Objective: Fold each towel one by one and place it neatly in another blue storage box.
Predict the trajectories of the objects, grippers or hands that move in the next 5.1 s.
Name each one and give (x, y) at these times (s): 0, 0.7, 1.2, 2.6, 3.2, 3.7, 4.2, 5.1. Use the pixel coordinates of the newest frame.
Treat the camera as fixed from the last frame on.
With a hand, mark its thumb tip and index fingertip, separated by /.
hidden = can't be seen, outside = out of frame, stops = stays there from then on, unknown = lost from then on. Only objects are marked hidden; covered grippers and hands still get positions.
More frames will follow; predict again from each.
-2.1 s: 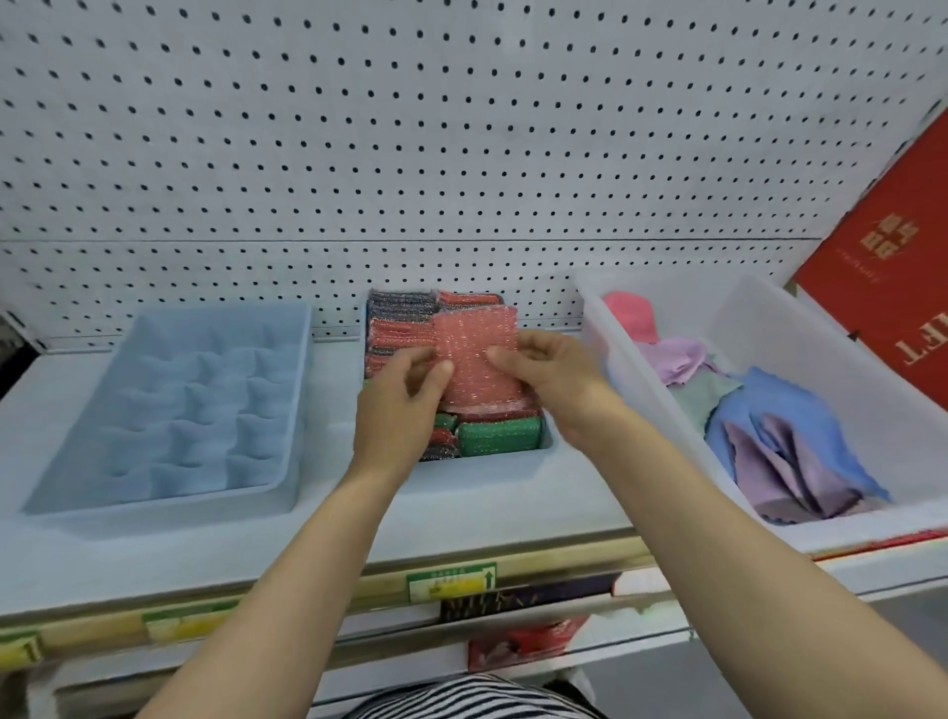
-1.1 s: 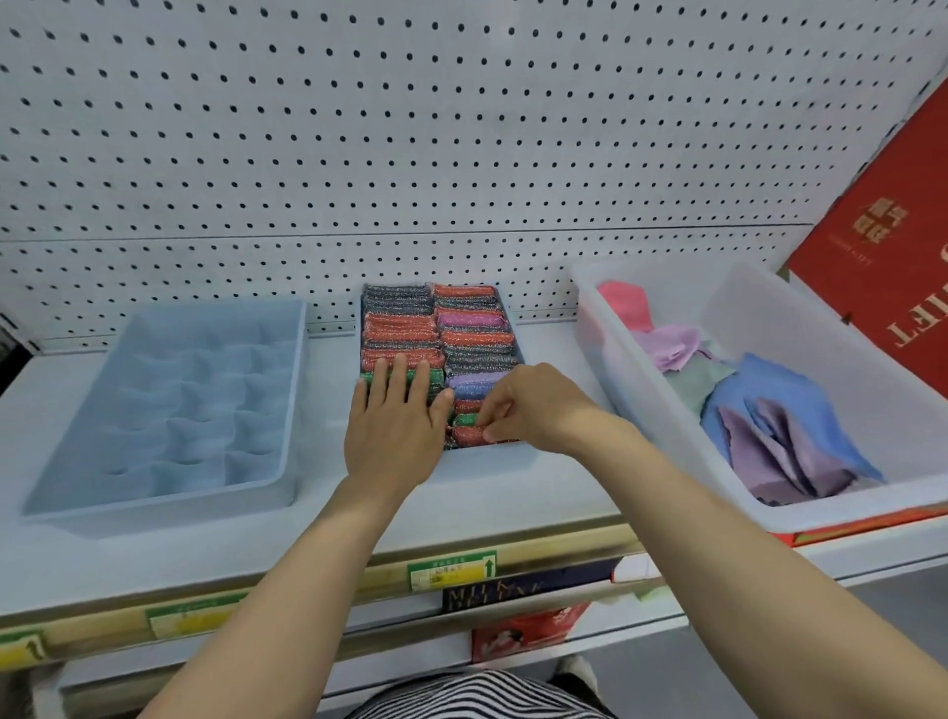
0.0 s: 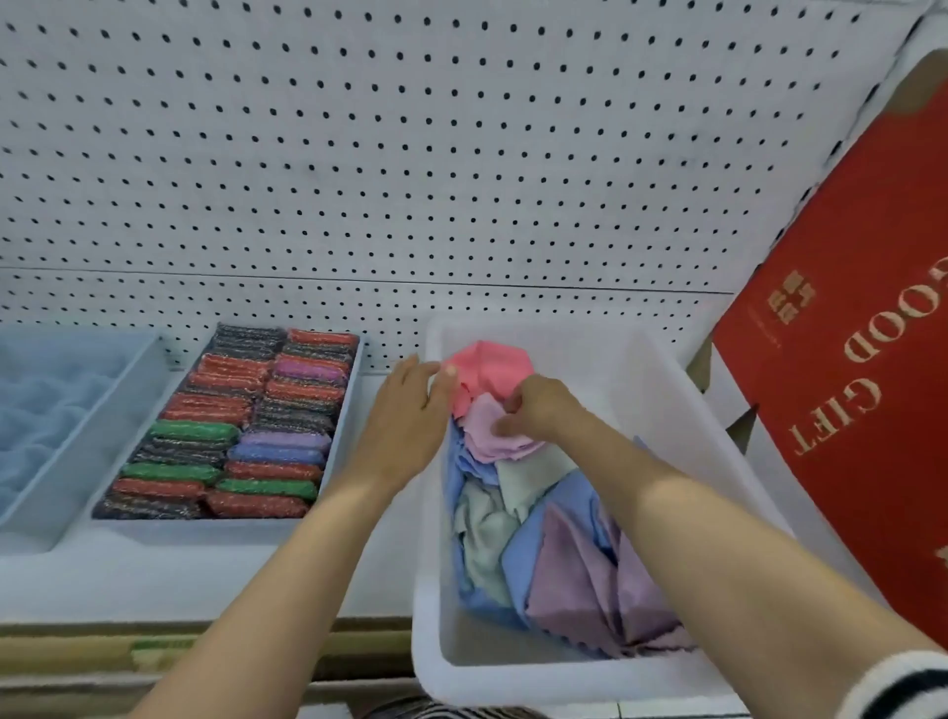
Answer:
light pink towel: (493, 428) (550, 321) (530, 260) (511, 256) (513, 258) (502, 260) (504, 252) (494, 262)
left hand: (448, 371)/(447, 377) (525, 280)/(513, 275) (552, 164)/(536, 176) (504, 143)/(504, 155) (435, 135)/(447, 136) (491, 110)/(481, 121) (509, 147)/(500, 145) (456, 239)/(476, 231)
right hand: (498, 425)/(519, 426) (556, 295)/(557, 274) (578, 153)/(589, 158) (540, 144)/(530, 158) (579, 142)/(577, 144) (480, 146)/(490, 137) (524, 147)/(527, 137) (465, 206)/(462, 206)

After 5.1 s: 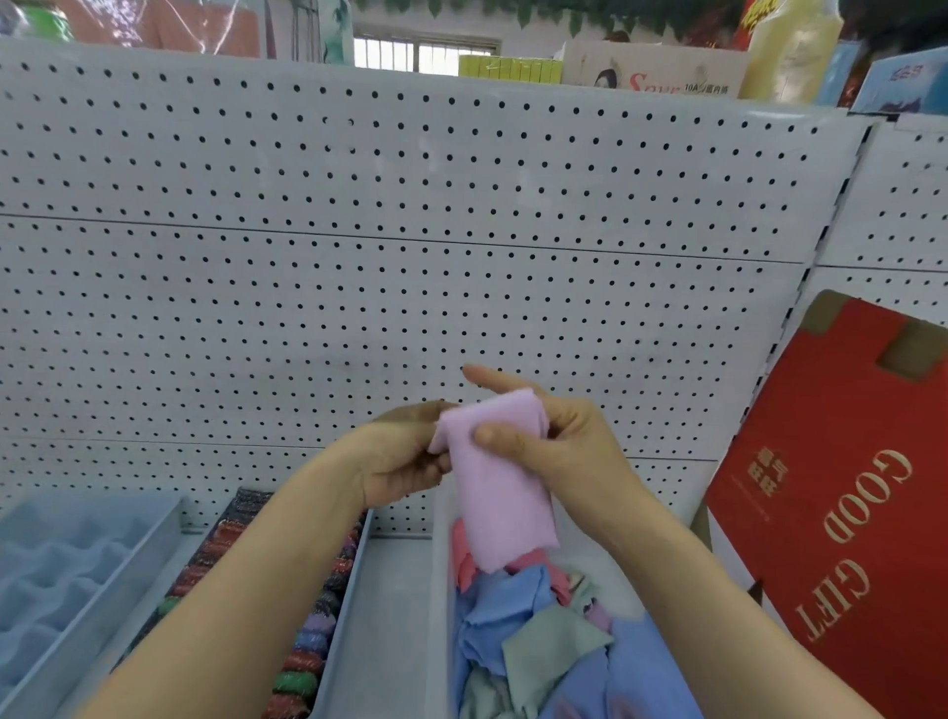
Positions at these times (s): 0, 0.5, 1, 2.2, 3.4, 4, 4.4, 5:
light pink towel: (498, 477) (511, 420) (487, 434) (519, 429) (111, 469) (85, 495) (90, 525) (86, 541)
blue storage box with compartments: (67, 586) (67, 586) (67, 586) (67, 586) (67, 586) (76, 638) (87, 646) (84, 642)
left hand: (465, 435)/(482, 431) (499, 423)/(470, 417) (473, 421)/(457, 396) (493, 425)/(502, 406) (42, 462)/(49, 452) (10, 561)/(10, 550) (34, 557)/(37, 547) (39, 559)/(42, 544)
right hand: (475, 439)/(472, 432) (502, 360)/(507, 379) (498, 429)/(509, 378) (530, 434)/(516, 408) (118, 471)/(124, 472) (91, 500)/(109, 489) (97, 540)/(105, 523) (96, 546)/(113, 549)

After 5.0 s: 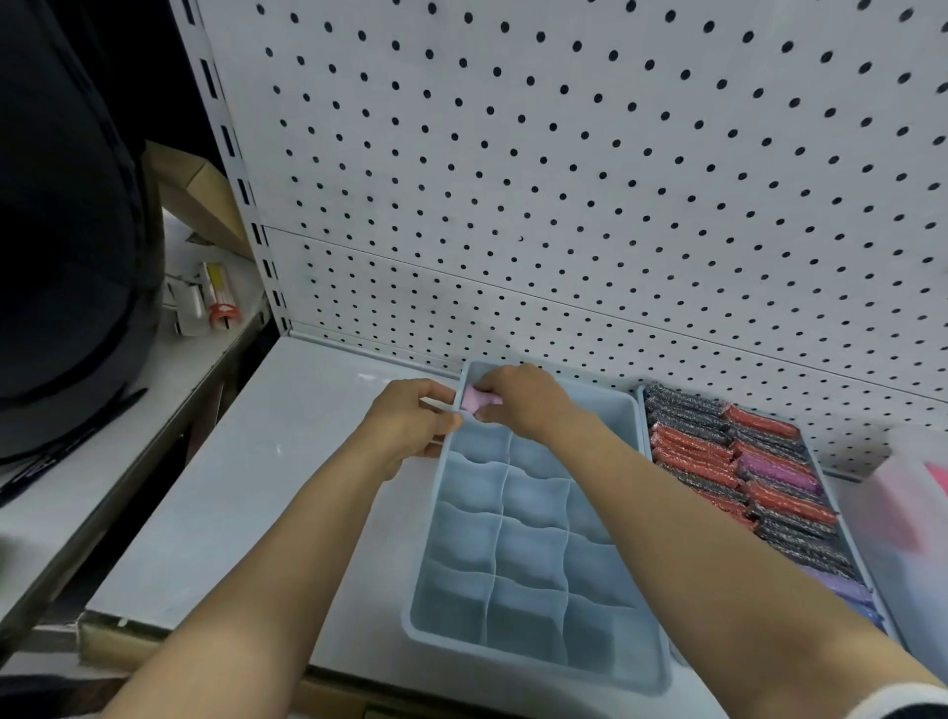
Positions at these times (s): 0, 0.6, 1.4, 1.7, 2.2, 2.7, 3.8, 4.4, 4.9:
light pink towel: (478, 400) (475, 400) (507, 412) (521, 417) stops
blue storage box with compartments: (536, 522) (535, 519) (618, 501) stops
left hand: (460, 419)/(459, 402) (459, 415)/(459, 401) (570, 376)/(528, 339) outside outside outside outside outside outside
right hand: (482, 406)/(497, 412) (470, 396)/(477, 402) (744, 375)/(719, 355) outside outside outside outside outside outside

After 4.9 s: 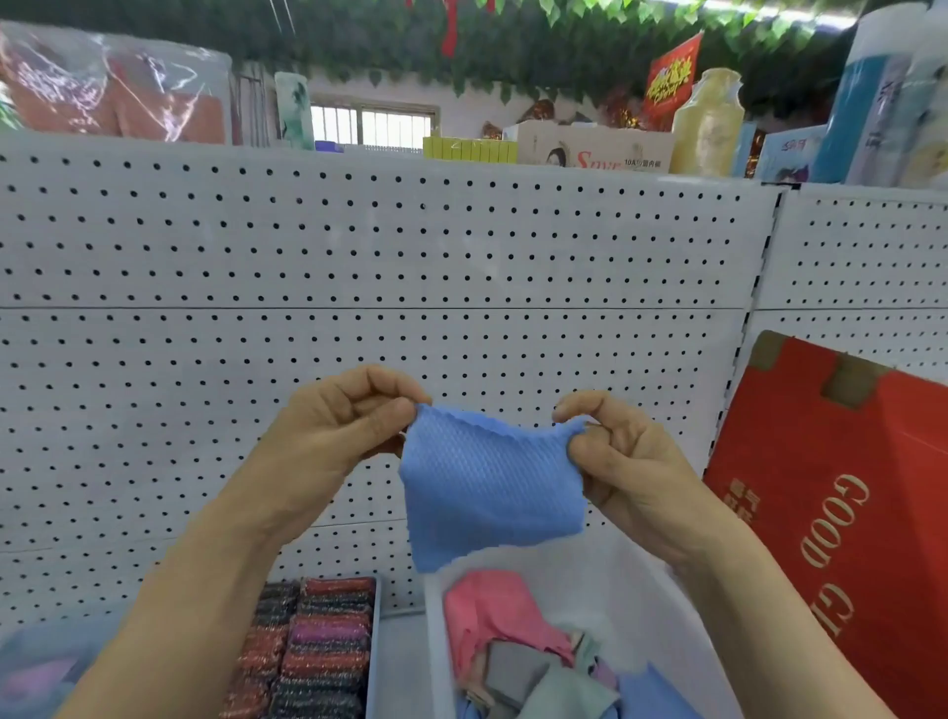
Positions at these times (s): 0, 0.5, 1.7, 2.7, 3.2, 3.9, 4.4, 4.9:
blue towel: (489, 483) (443, 569) (467, 510) (465, 516) (479, 540) (456, 525) (192, 583) (91, 634)
left hand: (430, 409)/(428, 402) (449, 414)/(471, 410) (440, 492)/(453, 497) (455, 512)/(440, 478) (466, 509)/(461, 512) (439, 518)/(433, 505) (176, 576)/(172, 528) outside
right hand: (563, 435)/(552, 423) (468, 451)/(467, 444) (450, 448)/(451, 461) (473, 534)/(471, 480) (485, 514)/(486, 510) (466, 512)/(451, 489) (196, 580)/(205, 570) (92, 648)/(100, 624)

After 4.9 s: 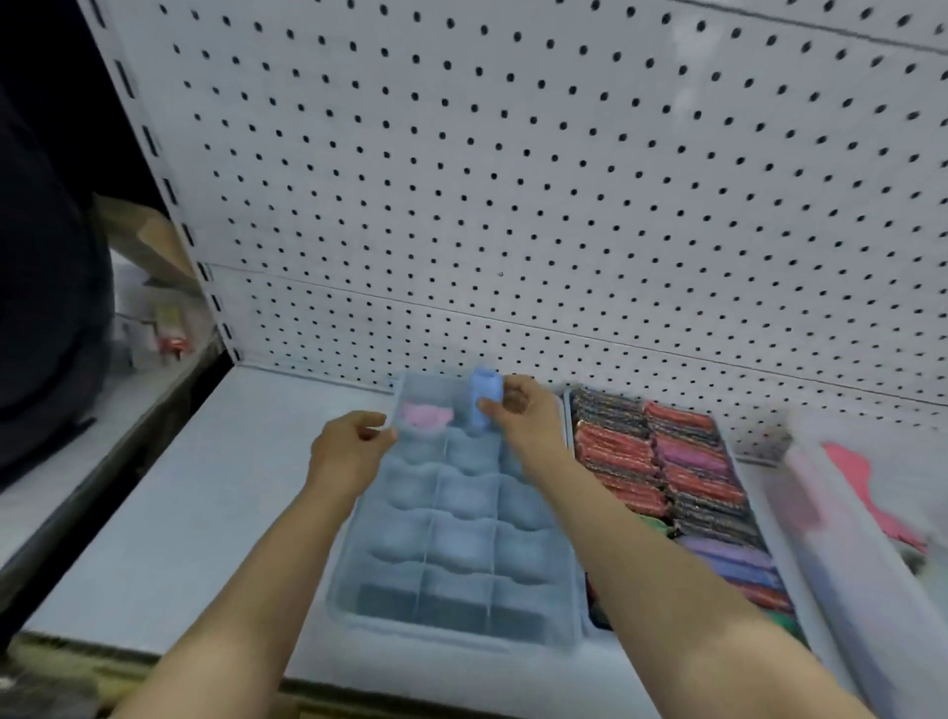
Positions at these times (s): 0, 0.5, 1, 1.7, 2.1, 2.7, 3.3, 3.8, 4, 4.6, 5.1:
blue towel: (484, 399) (469, 413) (463, 414) (494, 423) (514, 429) stops
left hand: (395, 434)/(384, 424) (388, 431)/(393, 424) (390, 428)/(393, 424) (577, 395)/(542, 364) (895, 529)/(878, 502) outside outside outside outside outside outside
right hand: (484, 410)/(492, 393) (493, 411)/(484, 405) (467, 418)/(479, 428) (724, 379)/(702, 373) (934, 554)/(905, 530) outside outside outside outside outside outside

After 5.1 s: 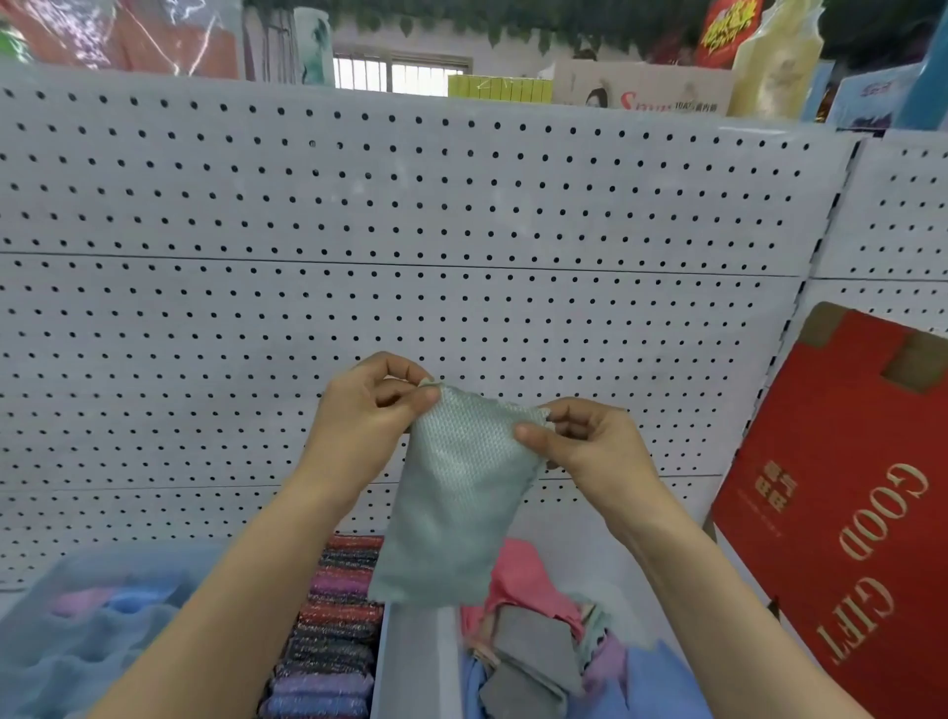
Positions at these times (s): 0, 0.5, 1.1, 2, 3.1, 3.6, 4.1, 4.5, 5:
pale green towel: (456, 494) (470, 469) (468, 541) (435, 558) (458, 493) (464, 492) (478, 506) (500, 500) (376, 511)
left hand: (437, 390)/(430, 385) (421, 381)/(413, 376) (470, 394)/(476, 390) (411, 424)/(406, 422) (453, 479)/(423, 450) (453, 505)/(451, 457) (460, 474)/(462, 471) (481, 476)/(479, 467) (368, 501)/(369, 457)
right hand: (517, 431)/(523, 424) (521, 412)/(527, 388) (476, 422)/(478, 410) (429, 567)/(418, 547) (450, 451)/(463, 471) (468, 506)/(465, 461) (480, 488)/(482, 473) (500, 472)/(484, 464) (375, 514)/(375, 493)

